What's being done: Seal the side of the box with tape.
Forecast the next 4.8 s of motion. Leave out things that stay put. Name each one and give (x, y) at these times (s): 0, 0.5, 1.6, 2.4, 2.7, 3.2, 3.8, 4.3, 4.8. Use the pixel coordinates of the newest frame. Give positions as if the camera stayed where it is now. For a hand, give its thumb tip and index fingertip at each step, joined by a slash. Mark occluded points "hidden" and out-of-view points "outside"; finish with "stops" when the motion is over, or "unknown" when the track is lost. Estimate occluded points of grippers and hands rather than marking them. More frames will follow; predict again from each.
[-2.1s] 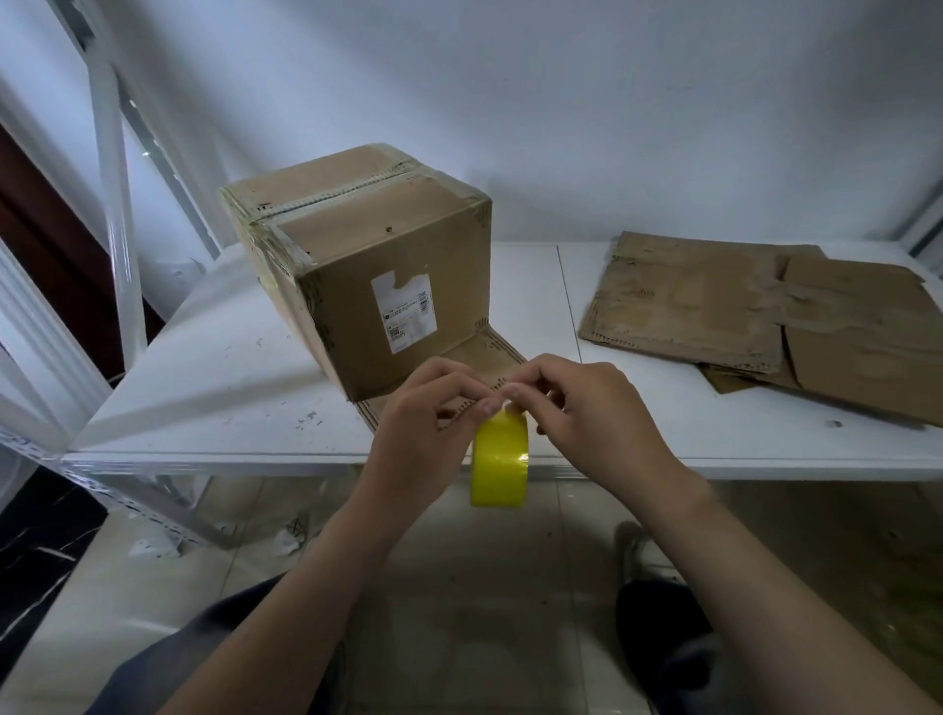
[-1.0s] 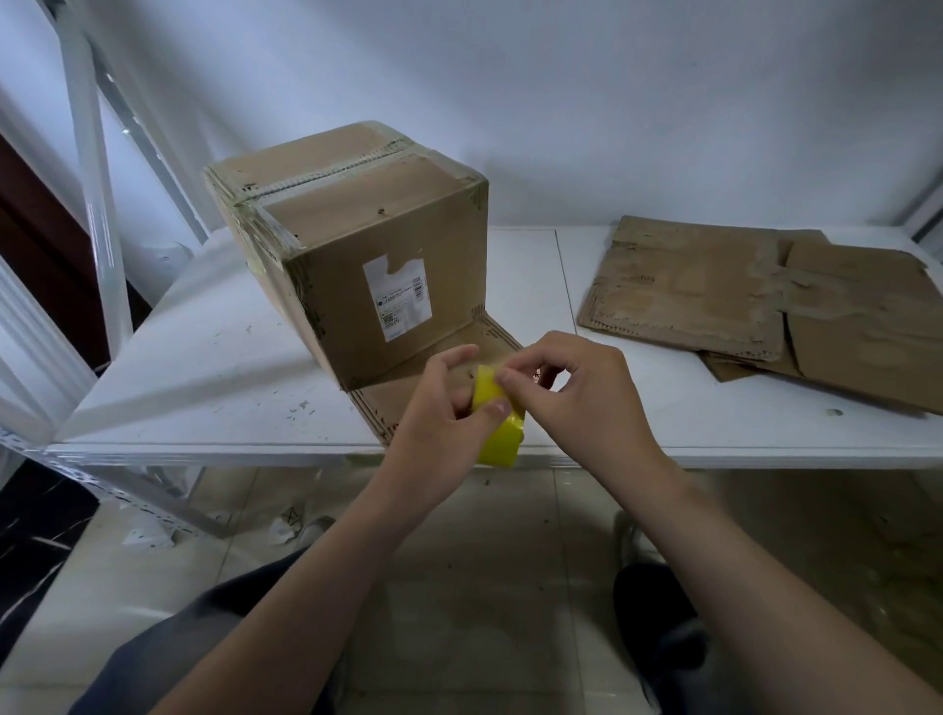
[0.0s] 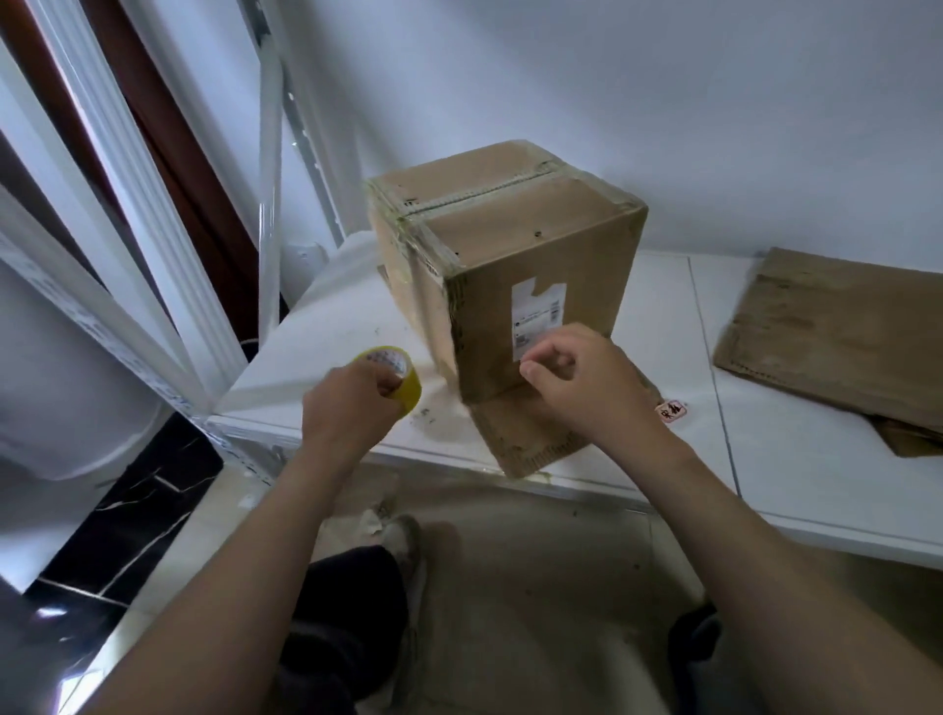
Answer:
yellow tape roll: (387, 380) (361, 389) stops
large cardboard box with shipping label: (505, 277) (504, 270) (602, 231) (559, 272) (581, 165) (542, 216) (439, 212) (351, 231) (378, 221)
left hand: (403, 397)/(403, 386) (436, 245)/(440, 240) (490, 328)/(494, 264) (460, 240)/(448, 210) (435, 211)/(451, 244) (469, 324)/(435, 260) (357, 259)/(324, 201) (324, 289)/(246, 268) (386, 316)/(352, 257)
right hand: (523, 361)/(523, 366) (626, 203)/(630, 177) (701, 359)/(723, 304) (761, 217)/(712, 245) (756, 206)/(741, 260) (629, 348)/(683, 253) (510, 285)/(548, 259) (413, 301)/(439, 245) (443, 309)/(437, 244)

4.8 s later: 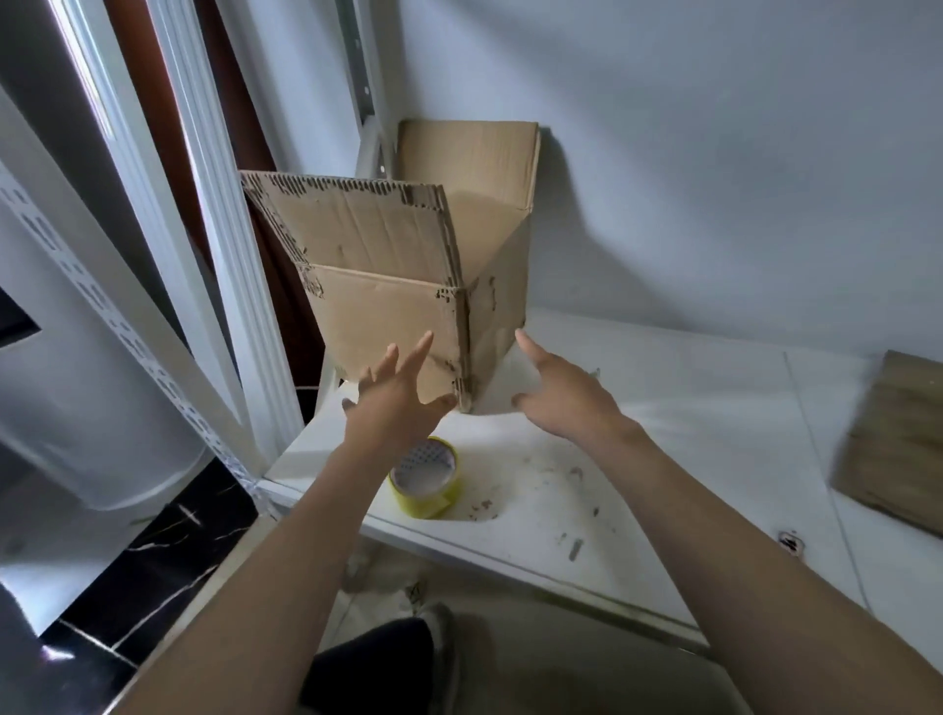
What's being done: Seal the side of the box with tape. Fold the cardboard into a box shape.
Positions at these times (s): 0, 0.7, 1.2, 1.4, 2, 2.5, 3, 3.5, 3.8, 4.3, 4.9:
small worn cardboard box: (896, 439) (896, 439) (847, 432) (851, 440) (839, 346) (657, 351) (652, 340) (668, 344) (673, 336) (647, 323) (658, 325)
left hand: (457, 395)/(427, 330) outside outside outside outside (707, 278)/(705, 281) (647, 285)/(634, 311) (656, 293)/(649, 310) (662, 293)/(638, 317) (637, 299)/(619, 336) (752, 323)/(679, 305)
right hand: (518, 394)/(517, 324) outside outside outside outside outside (848, 425)/(869, 382) (828, 408)/(838, 403) (829, 394)/(845, 370) (743, 413)/(822, 328) (702, 389)/(765, 310)

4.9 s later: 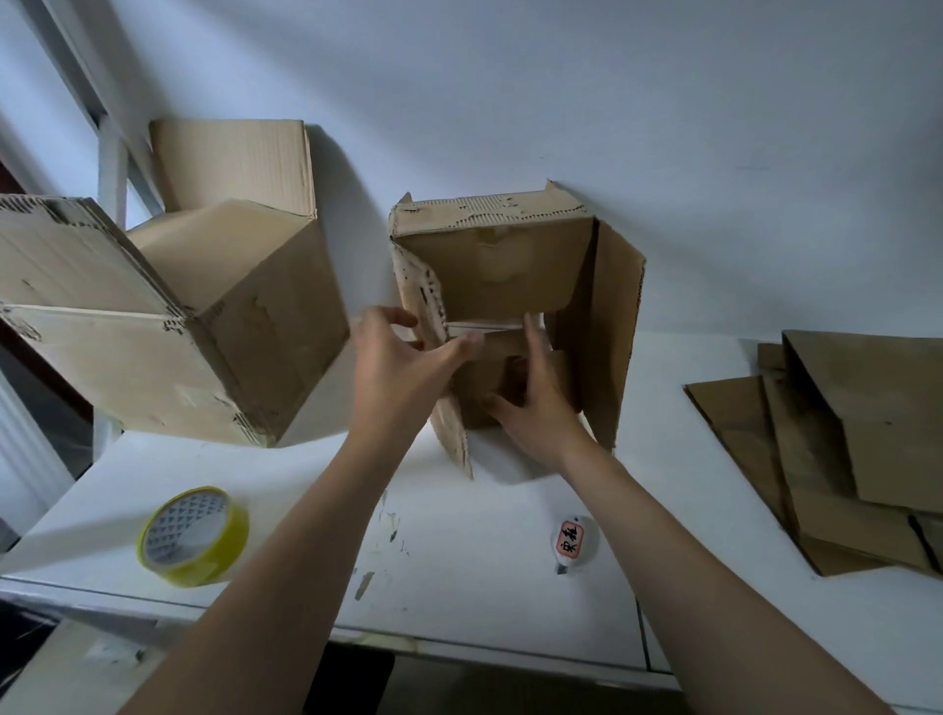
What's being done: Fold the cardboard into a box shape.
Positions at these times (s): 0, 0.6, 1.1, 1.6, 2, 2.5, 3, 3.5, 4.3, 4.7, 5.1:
small worn cardboard box: (508, 317) (502, 307) (491, 310) (505, 284) (495, 322) (433, 323) (431, 366) (425, 375) (425, 421) (437, 420) (473, 428)
left hand: (481, 329)/(421, 315) (452, 331)/(472, 299) (465, 335)/(458, 312) (448, 351)/(460, 321) (409, 318)/(410, 286) (367, 350)/(381, 337) (361, 353)/(371, 327) (360, 351)/(367, 331) (406, 409)/(394, 385) (427, 400)/(427, 374) (468, 409)/(460, 385)
right hand: (478, 394)/(524, 308) (523, 416)/(500, 420) (587, 355)/(625, 331) (548, 361)/(568, 351) (580, 335)/(571, 304) (487, 361)/(484, 332) (482, 383)/(484, 355) (480, 385)/(474, 356) (466, 423)/(460, 400) (558, 548)/(546, 538) (673, 484)/(651, 460)

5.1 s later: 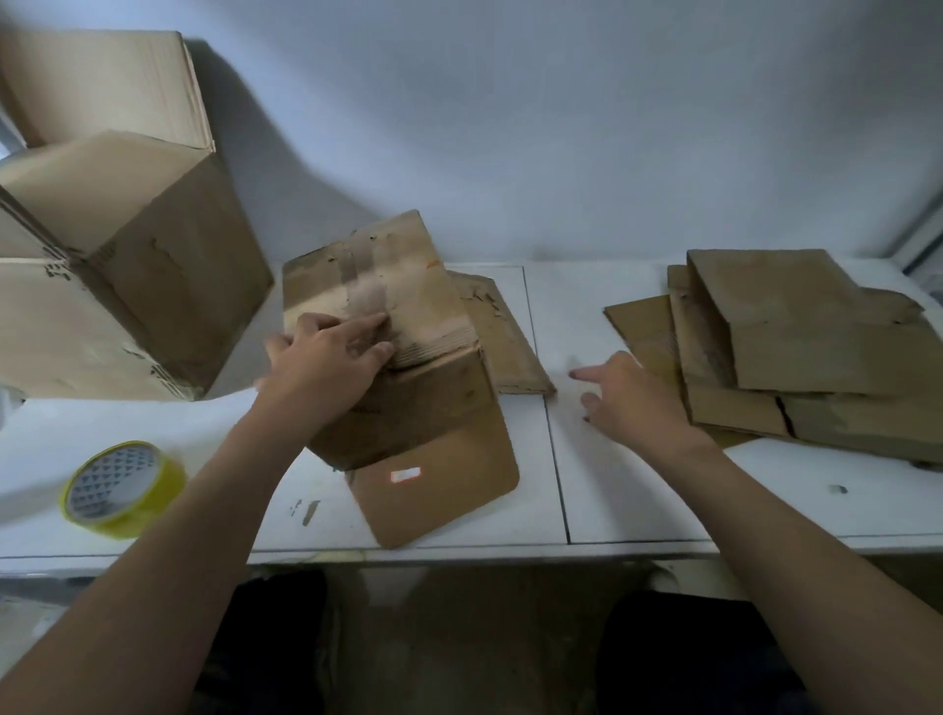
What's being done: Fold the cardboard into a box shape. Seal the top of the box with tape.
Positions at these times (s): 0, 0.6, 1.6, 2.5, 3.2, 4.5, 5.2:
yellow tape roll: (122, 488) (122, 488) (122, 488) hidden (332, 304) (493, 286) (539, 308)
small worn cardboard box: (401, 354) (457, 370) (415, 390) (439, 368) stops
left hand: (393, 334)/(385, 315) (395, 299)/(359, 261) (339, 368)/(268, 324) (205, 451)/(137, 446) (325, 289)/(337, 250) (361, 254)/(370, 281) (325, 286)/(339, 304)
right hand: (588, 390)/(571, 372) (496, 377)/(485, 341) (460, 419)/(452, 338) (454, 378)/(457, 327) (436, 382)/(446, 302) (523, 304)/(474, 235) (558, 285)/(545, 289)

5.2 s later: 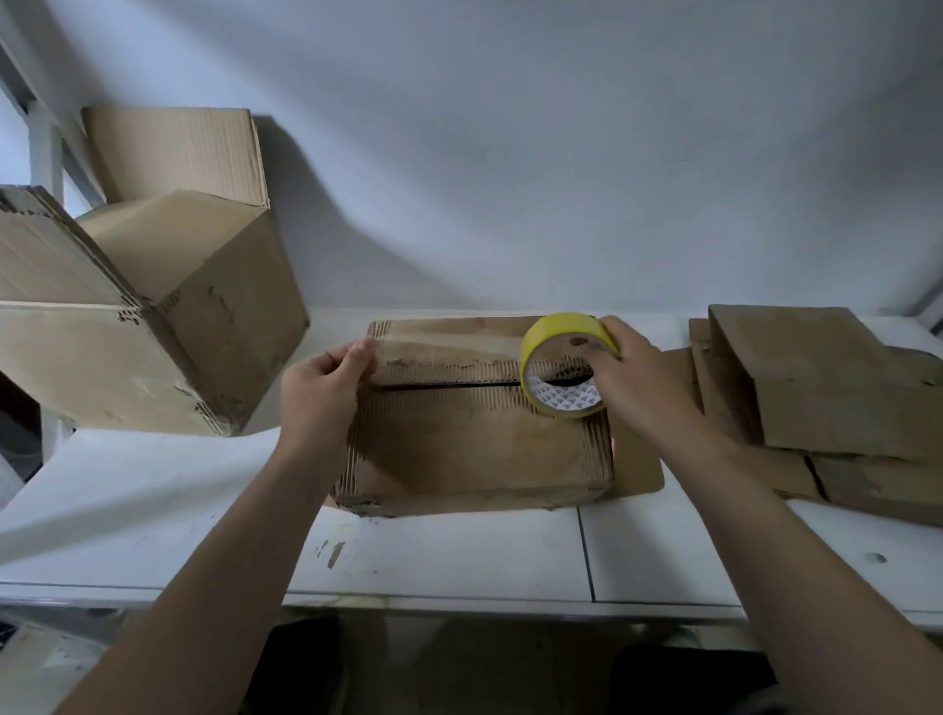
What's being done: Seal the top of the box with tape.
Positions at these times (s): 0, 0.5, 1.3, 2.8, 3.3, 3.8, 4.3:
yellow tape roll: (569, 364) (538, 361) (519, 360) (489, 365) (498, 363) (445, 375) (482, 372)
small worn cardboard box: (479, 417) (467, 413) (468, 417) (468, 417) (471, 418) (435, 429) (442, 434)
left hand: (367, 337)/(379, 354) (354, 348)/(368, 364) (336, 351)/(343, 364) (326, 363)/(324, 349) (417, 422)/(377, 371) (404, 434)/(370, 376) (401, 430)/(370, 380)
right hand: (586, 342)/(574, 346) (566, 351)/(573, 329) (565, 361)/(542, 321) (535, 370)/(506, 316) (518, 367)/(524, 356) (469, 384)/(485, 371) (509, 378)/(477, 318)

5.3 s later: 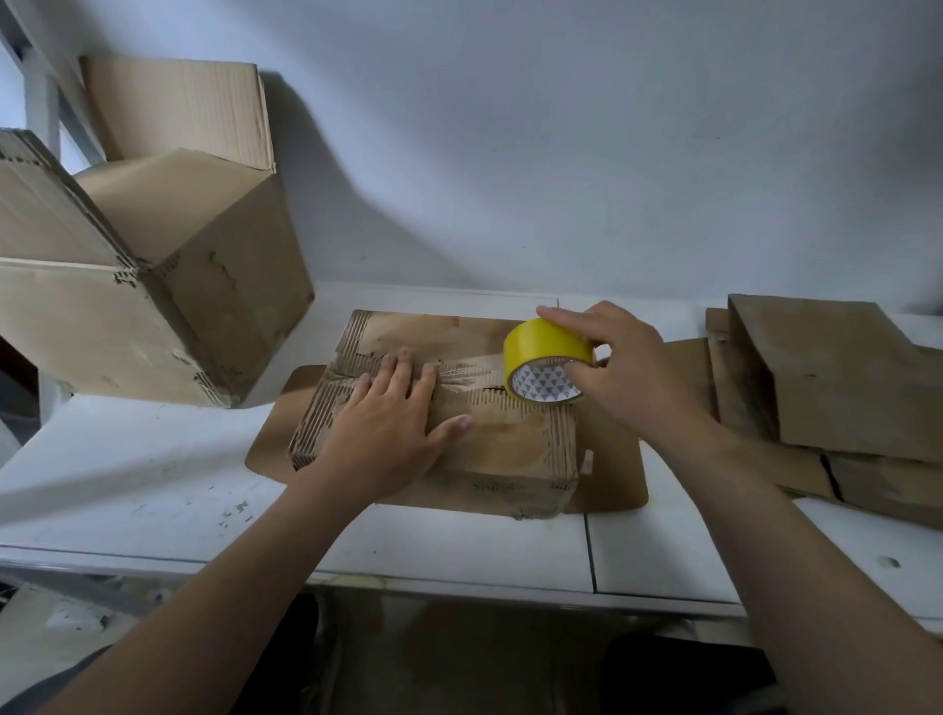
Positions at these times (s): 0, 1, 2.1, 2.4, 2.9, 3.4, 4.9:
yellow tape roll: (547, 361) (650, 380) (648, 409) (652, 409) (564, 491) stops
small worn cardboard box: (442, 413) (444, 410) (445, 408) (430, 403) (416, 388) (429, 398) (454, 392)
left hand: (467, 414)/(430, 356) (532, 422)/(476, 363) (604, 446)/(537, 371) (563, 458)/(542, 377) (471, 467)/(497, 396) (436, 494)/(489, 422) (400, 451)/(427, 419)
right hand: (575, 358)/(543, 300) (643, 372)/(587, 349) (618, 406)/(578, 374) (630, 407)/(582, 369) (591, 393)/(576, 386) (511, 376)/(501, 342) (449, 436)/(442, 415)

